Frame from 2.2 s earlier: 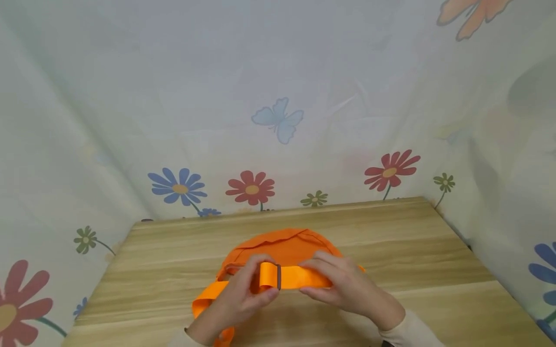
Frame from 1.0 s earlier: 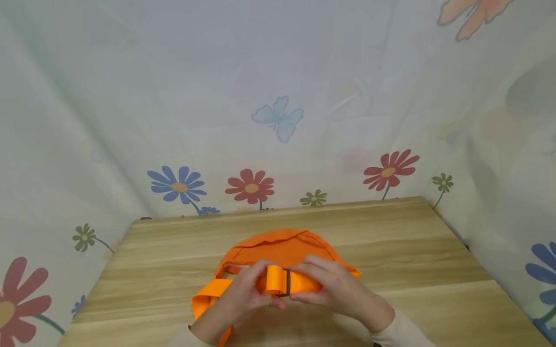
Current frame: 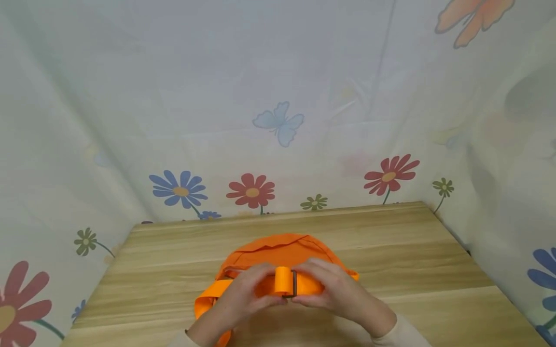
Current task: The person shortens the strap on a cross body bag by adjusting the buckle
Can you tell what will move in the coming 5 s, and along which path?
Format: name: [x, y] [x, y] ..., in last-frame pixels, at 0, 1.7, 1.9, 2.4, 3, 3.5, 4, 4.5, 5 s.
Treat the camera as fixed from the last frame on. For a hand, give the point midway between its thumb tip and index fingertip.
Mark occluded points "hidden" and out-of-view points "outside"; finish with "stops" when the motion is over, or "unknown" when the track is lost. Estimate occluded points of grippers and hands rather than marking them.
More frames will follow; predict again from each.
left hand: [281, 284] [245, 284] [253, 285] [287, 284] [282, 278] [281, 274] [279, 272] [286, 276] [283, 273]
right hand: [285, 284] [294, 280] [293, 281] [287, 283] [302, 277] [301, 279] [298, 278] [292, 282] [295, 278]

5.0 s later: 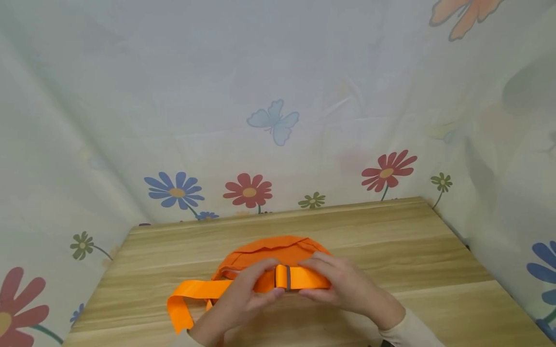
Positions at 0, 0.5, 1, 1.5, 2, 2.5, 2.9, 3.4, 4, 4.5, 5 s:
left hand: [279, 273] [272, 269] [277, 277] [281, 280] [278, 280] [273, 280] [263, 281] [256, 283] [284, 282] [282, 279] [280, 277]

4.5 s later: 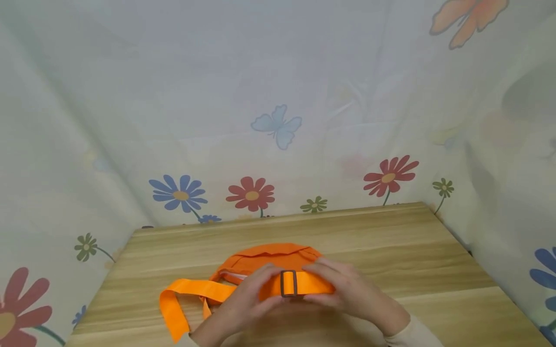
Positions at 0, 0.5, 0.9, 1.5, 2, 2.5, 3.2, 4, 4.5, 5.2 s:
left hand: [285, 282] [283, 280] [280, 277] [281, 275] [285, 279] [283, 282] [272, 281] [287, 277] [290, 278] [267, 282]
right hand: [297, 283] [301, 279] [298, 278] [295, 280] [289, 283] [287, 284] [293, 281] [299, 275] [289, 280] [309, 272]

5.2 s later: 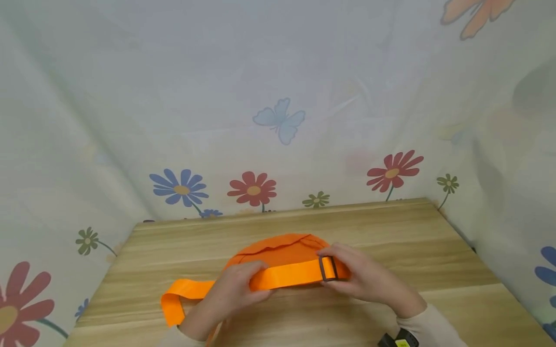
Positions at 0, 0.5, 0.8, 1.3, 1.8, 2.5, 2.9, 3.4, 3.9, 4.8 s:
orange crossbody bag: [281, 260] [286, 260] [288, 259] [294, 260] [295, 260] [293, 260] [291, 261] [289, 259] [289, 262] [294, 260]
left hand: [268, 278] [281, 278] [278, 280] [262, 282] [250, 281] [225, 280] [214, 284] [221, 285] [214, 289] [209, 287]
right hand: [311, 268] [302, 278] [305, 276] [325, 274] [338, 270] [365, 261] [375, 263] [360, 265] [363, 263] [377, 266]

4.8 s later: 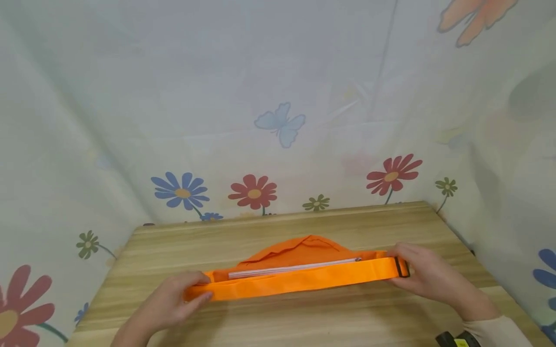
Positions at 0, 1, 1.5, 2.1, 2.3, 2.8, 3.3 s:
right hand: [378, 268] [373, 266] [370, 270] [369, 279] stops

